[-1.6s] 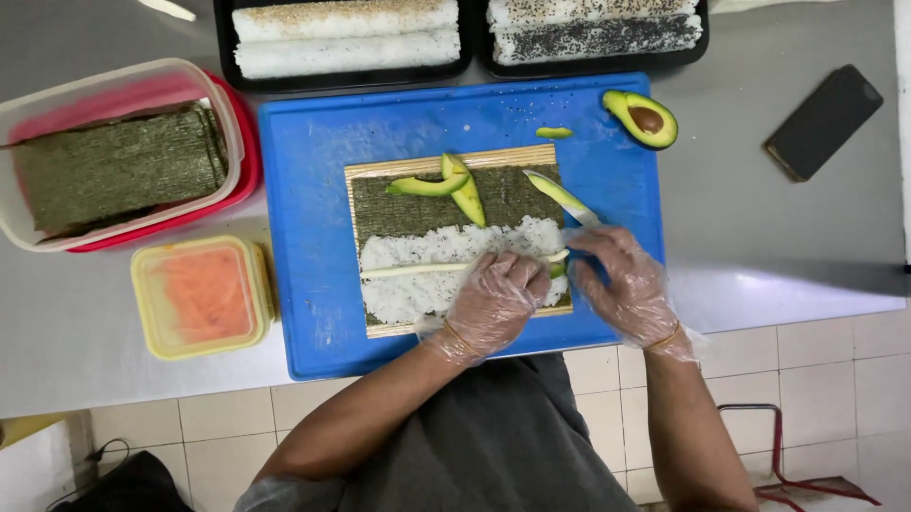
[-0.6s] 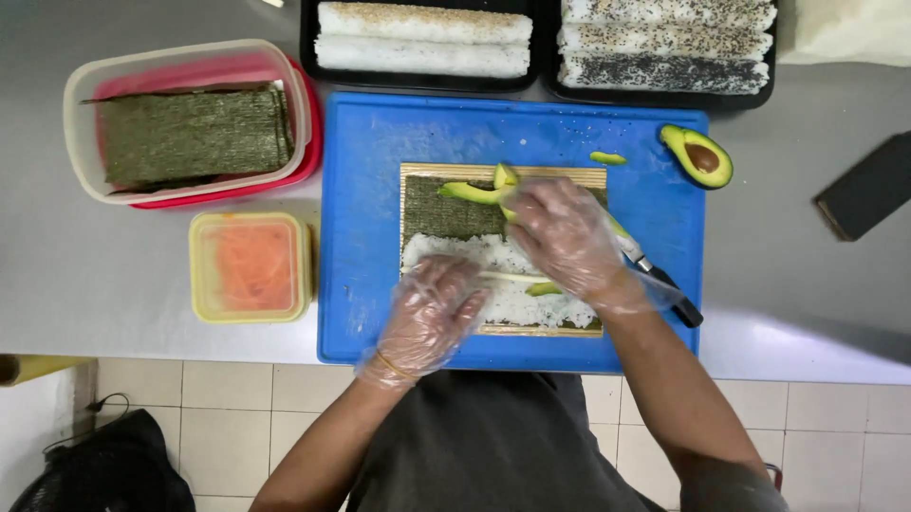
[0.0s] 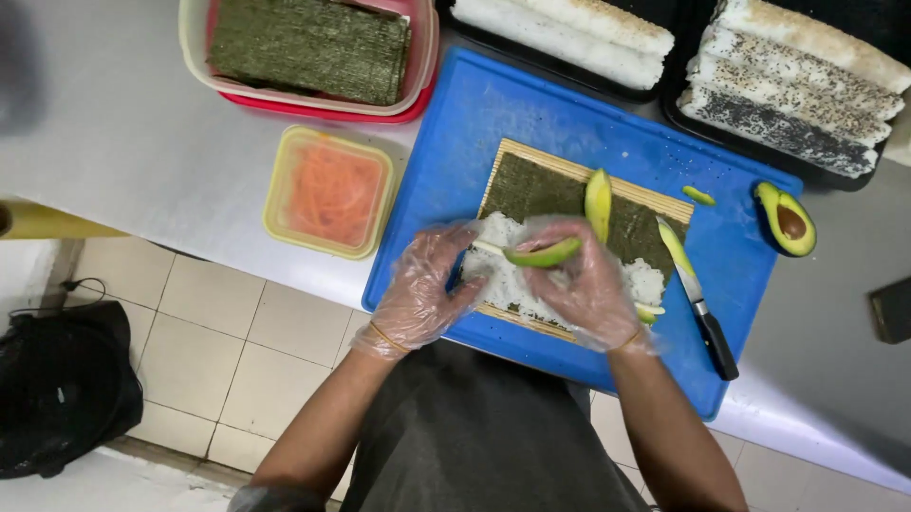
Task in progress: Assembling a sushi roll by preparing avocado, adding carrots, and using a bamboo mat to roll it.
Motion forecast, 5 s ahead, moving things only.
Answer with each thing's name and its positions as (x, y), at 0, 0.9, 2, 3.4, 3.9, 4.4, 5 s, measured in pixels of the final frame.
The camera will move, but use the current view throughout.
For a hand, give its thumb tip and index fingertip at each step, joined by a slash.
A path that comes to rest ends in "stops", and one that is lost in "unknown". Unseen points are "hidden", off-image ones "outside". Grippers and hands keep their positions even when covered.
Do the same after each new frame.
black-handled knife: (697, 300) (697, 300) (691, 294) (598, 292) (579, 293) (580, 293) (709, 260)
thick avocado wedge: (598, 205) (598, 205) (539, 249) (590, 253) (585, 243) (581, 249) (563, 247)
curved avocado slice: (542, 256) (513, 262) hidden (514, 245) stops
thin avocado sliver: (675, 247) (675, 247) (672, 250) (692, 333) stops
left hand: (481, 277)/(479, 231) (493, 265)/(495, 242) (542, 190)/(591, 218) (600, 193)/(653, 218) (588, 187)/(646, 214) (583, 188)/(640, 222) (610, 210)/(616, 213)
right hand: (519, 271)/(532, 229) (518, 261)/(526, 247) (688, 348)/(712, 322) (624, 326)/(626, 340) (576, 332)/(579, 317) (574, 310)/(570, 315) (695, 282)/(714, 284)

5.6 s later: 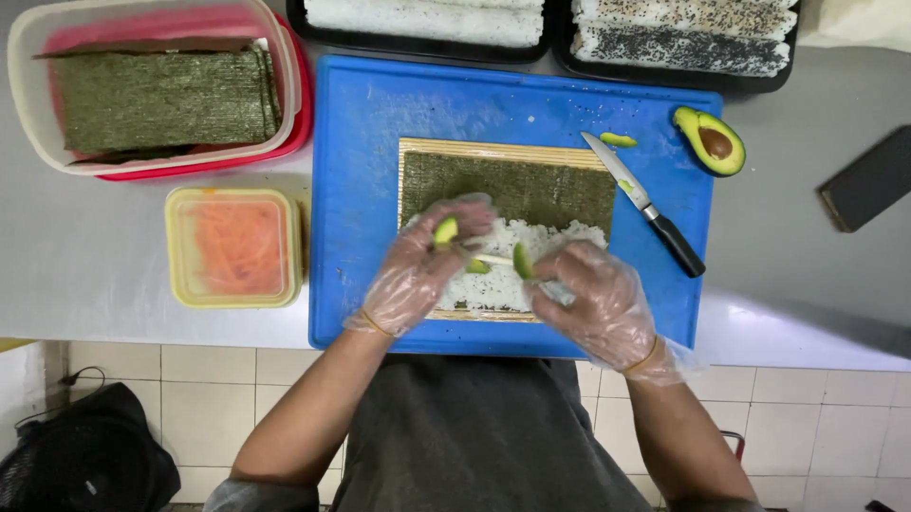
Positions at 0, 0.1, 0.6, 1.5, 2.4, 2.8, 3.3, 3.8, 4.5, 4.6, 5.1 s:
yellow container of shredded carrots: (235, 247) (235, 247) (235, 247) (235, 247) (235, 247) (235, 247) (235, 247) (235, 247) (248, 244) (255, 255) (243, 281)
translucent square lid: (231, 246) (231, 246) (231, 246) (231, 246) (231, 246) (231, 246) (231, 246) (231, 246) (246, 243) (253, 254) (264, 268)
thick avocado wedge: (446, 230) (417, 225) (427, 232) (444, 245) (420, 112) stops
narrow dark-green avocado slice: (522, 260) (503, 292) (518, 281) (513, 273) (513, 273) (513, 273) (513, 273) (513, 273) hidden hidden hidden
thin avocado sliver: (627, 297) (627, 297) (627, 297) (627, 297) (670, 152) (652, 158) stops
left hand: (473, 239)/(481, 206) (457, 239)/(464, 207) (493, 286)/(497, 254) (467, 251)/(467, 215) (468, 233)/(476, 196) (469, 238)/(480, 159) (381, 235)/(404, 183) (370, 317)/(386, 277) (195, 257)/(176, 243) (201, 269)/(183, 253) (167, 304)/(145, 286)
right hand: (530, 290)/(541, 279) (524, 297)/(537, 297) (528, 290)/(525, 256) (650, 277)/(662, 269) (681, 158)/(692, 128) (468, 281)/(480, 190) (415, 361)/(432, 363) (416, 382)/(439, 383) (209, 209)/(196, 173) (187, 225)/(186, 188) (173, 258)/(169, 222)

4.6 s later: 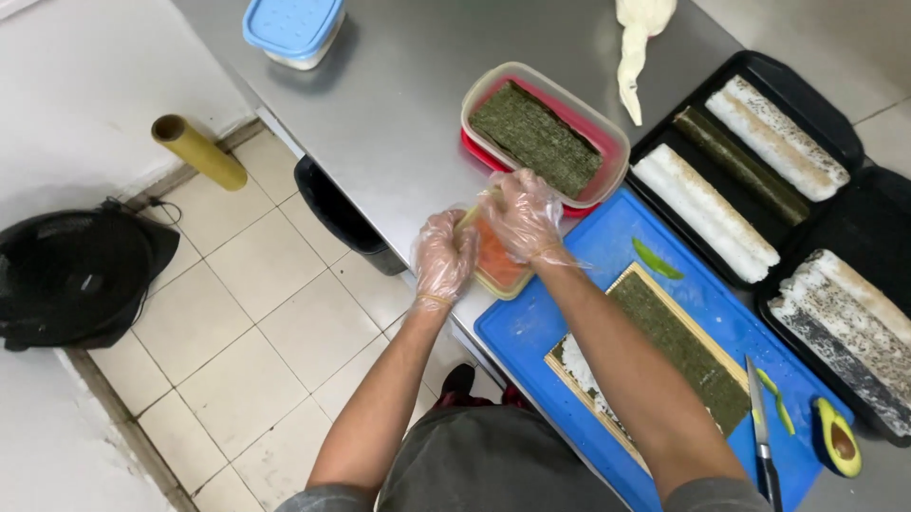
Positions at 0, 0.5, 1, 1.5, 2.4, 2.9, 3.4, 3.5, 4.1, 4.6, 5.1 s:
bunch of shredded carrot: hidden hidden hidden hidden hidden hidden hidden hidden (490, 219) (509, 213) (545, 228)
left hand: (474, 229)/(467, 213) (462, 231)/(457, 212) (468, 231)/(463, 215) (471, 226)/(466, 226) (459, 230)/(456, 222) (441, 238)/(435, 229) (457, 240)/(449, 244) (456, 241)/(448, 242) (459, 236)/(449, 226) (514, 246)/(508, 188) (534, 251)/(533, 247)
right hand: (484, 202)/(500, 185) (458, 210)/(482, 193) (460, 206)/(485, 193) (510, 180)/(517, 187) (529, 236)/(532, 236) (497, 240)/(500, 229) (470, 243)/(493, 225) (472, 242)/(493, 224) (483, 236)/(496, 227) (494, 225)/(501, 205) (527, 235)/(530, 216)

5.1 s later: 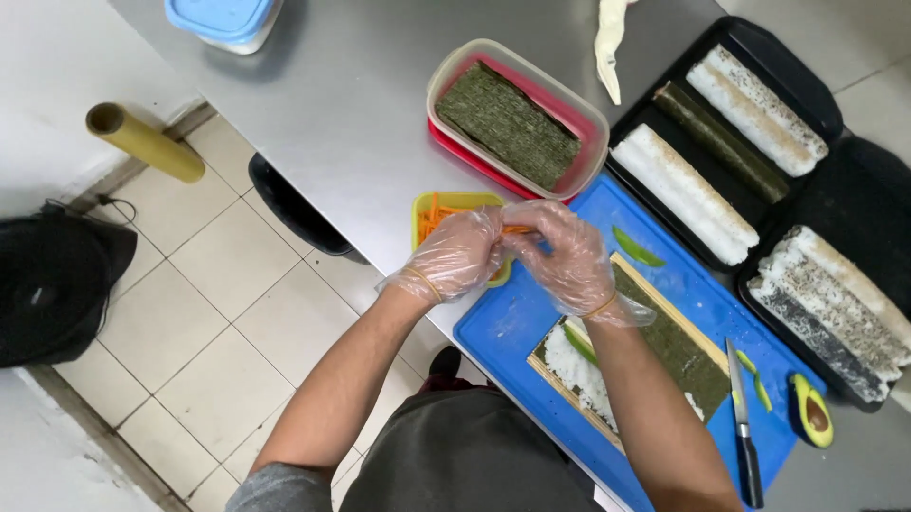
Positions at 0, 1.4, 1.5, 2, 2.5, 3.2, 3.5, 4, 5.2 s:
bunch of shredded carrot: (517, 229) (710, 423) (715, 427) (720, 427) (718, 418) stops
left hand: (508, 250)/(506, 246) (673, 421)/(681, 412) (676, 417)/(688, 417) (678, 417)/(695, 415) (669, 407)/(692, 400) (654, 358)/(667, 361) (595, 332)/(592, 333) (484, 233)/(483, 232) (438, 234)/(435, 224)
right hand: (498, 238)/(500, 219) (698, 430)/(702, 423) (705, 431)/(707, 424) (710, 434)/(713, 427) (715, 422)/(719, 413) (710, 414)/(709, 408) (721, 400)/(721, 389) (599, 322)/(598, 323) (481, 248)/(484, 241)

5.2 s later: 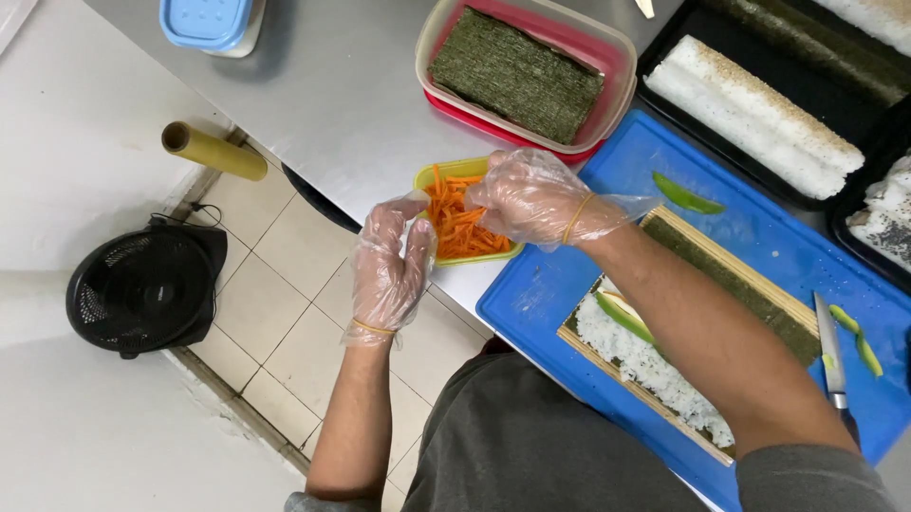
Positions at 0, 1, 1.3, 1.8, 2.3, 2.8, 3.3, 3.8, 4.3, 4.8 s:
bunch of shredded carrot: (471, 213) (670, 315) (654, 306) (653, 297) (642, 306) (651, 305) (647, 300) (654, 313) (642, 304) (642, 304)
left hand: (423, 217)/(423, 205) (625, 308)/(643, 285) (632, 304)/(654, 283) (638, 316)/(646, 278) (604, 313)/(622, 292) (639, 301)/(639, 299) (645, 308)/(657, 286) (641, 314)/(649, 297) (581, 267)/(588, 261) (469, 246)/(477, 203)
right hand: (485, 220)/(489, 212) (683, 333)/(684, 323) (654, 318)/(654, 299) (650, 304)/(652, 287) (654, 321)/(651, 296) (670, 313)/(655, 287) (656, 307)/(654, 289) (674, 329)/(669, 302) (793, 347)/(779, 333) (749, 344)/(737, 326)

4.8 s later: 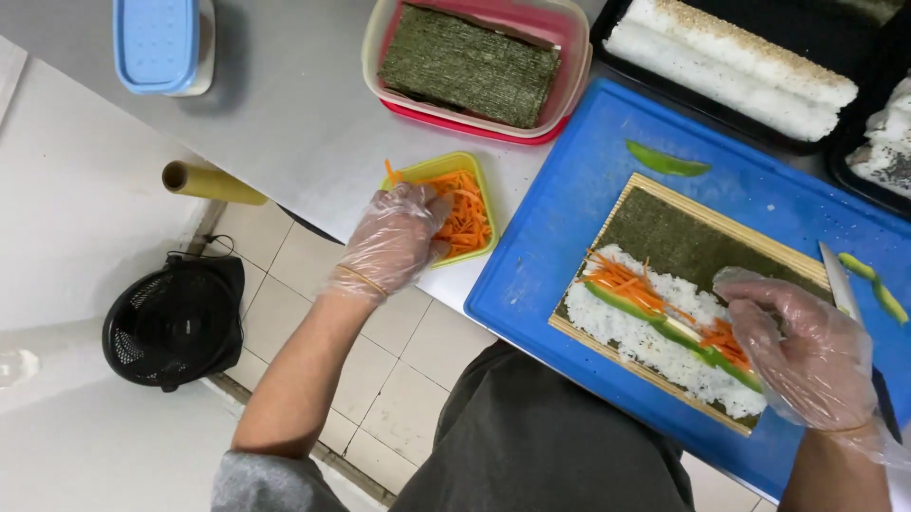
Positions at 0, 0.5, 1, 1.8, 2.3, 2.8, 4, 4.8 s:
small pinch of shredded carrot: hidden hidden hidden (430, 195) (689, 310) (689, 316) (680, 325) (680, 325)
left hand: (445, 245)/(446, 200) (436, 218)/(440, 206) (433, 221)/(439, 192) (434, 210)/(443, 187) (689, 306)/(673, 304) (692, 339)/(707, 314) (709, 322)/(697, 310) (442, 213)/(448, 196)
right hand: (739, 311)/(725, 292) (742, 317)/(731, 300) (737, 316)/(723, 299) (712, 322)/(717, 298) (770, 301)/(753, 291) (758, 330)/(774, 306) (776, 358)/(778, 349) (761, 342)/(766, 324)

